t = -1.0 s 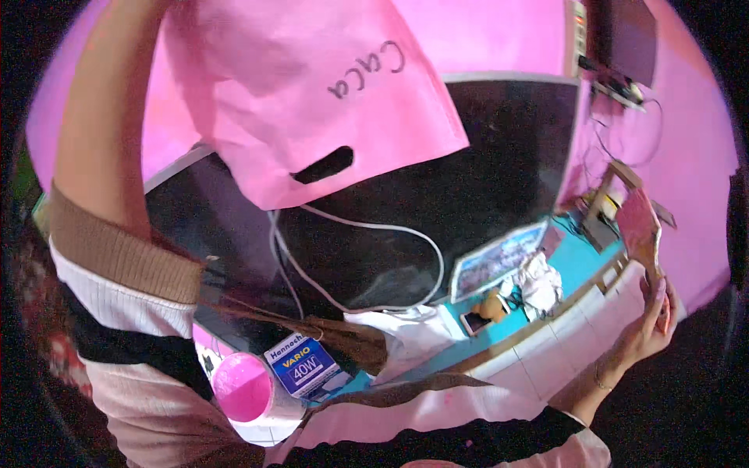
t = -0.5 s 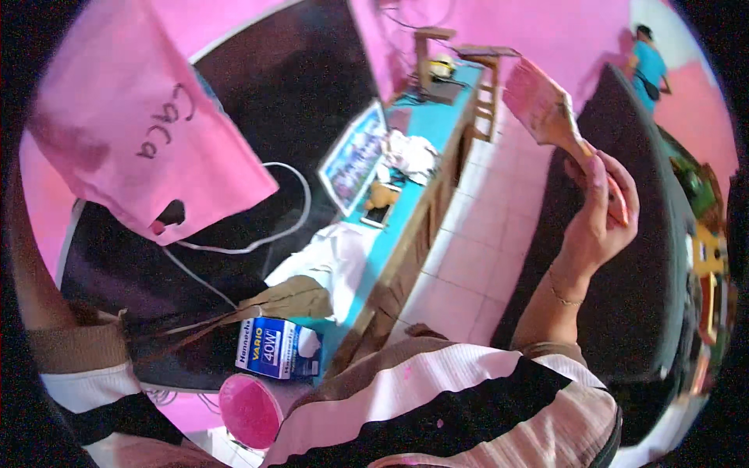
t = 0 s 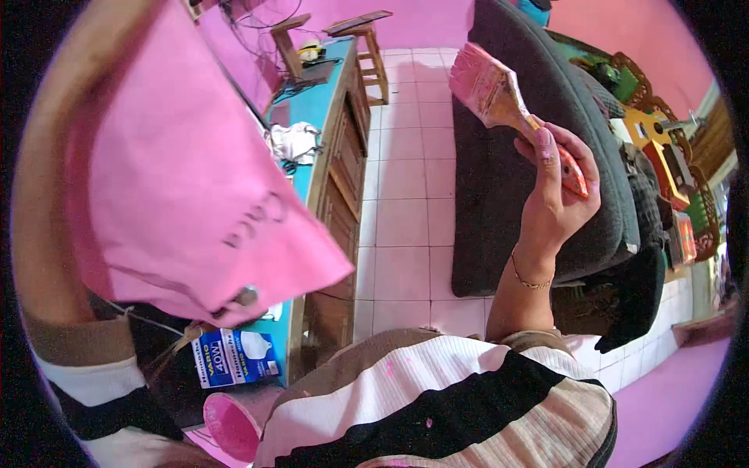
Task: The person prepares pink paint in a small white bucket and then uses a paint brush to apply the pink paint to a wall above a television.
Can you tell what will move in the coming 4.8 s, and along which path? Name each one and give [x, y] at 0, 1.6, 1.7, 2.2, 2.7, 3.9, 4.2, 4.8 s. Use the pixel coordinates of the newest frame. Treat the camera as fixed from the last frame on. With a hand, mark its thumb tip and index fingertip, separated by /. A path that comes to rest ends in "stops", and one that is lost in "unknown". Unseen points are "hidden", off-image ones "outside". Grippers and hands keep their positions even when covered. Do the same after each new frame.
pink tote bag marked Caca: [193, 187] [637, 371] [637, 371] hidden hidden hidden hidden hidden
wooden-handled paint brush: [509, 108] [599, 74] [532, 52] [127, 82] hidden [252, 420] [234, 422] [239, 405]
left hand: outside [302, 355]/[298, 345] outside unknown
right hand: [550, 135]/[551, 124] [674, 140]/[673, 111] [620, 105]/[610, 74] [158, 39]/[174, 20] unknown

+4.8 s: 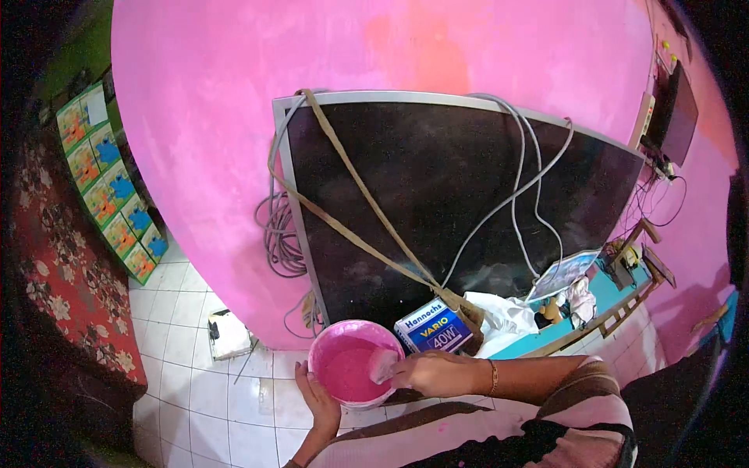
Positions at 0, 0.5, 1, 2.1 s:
wooden-handled paint brush: [389, 367] [477, 154] [473, 21] [429, 73]
left hand: [313, 377]/[306, 364] [308, 377]/[295, 364] [295, 384]/[282, 376] [298, 385]/[306, 378]
right hand: [414, 385]/[396, 382] [537, 241]/[533, 206] [489, 3]/[485, 1] [433, 47]/[427, 45]

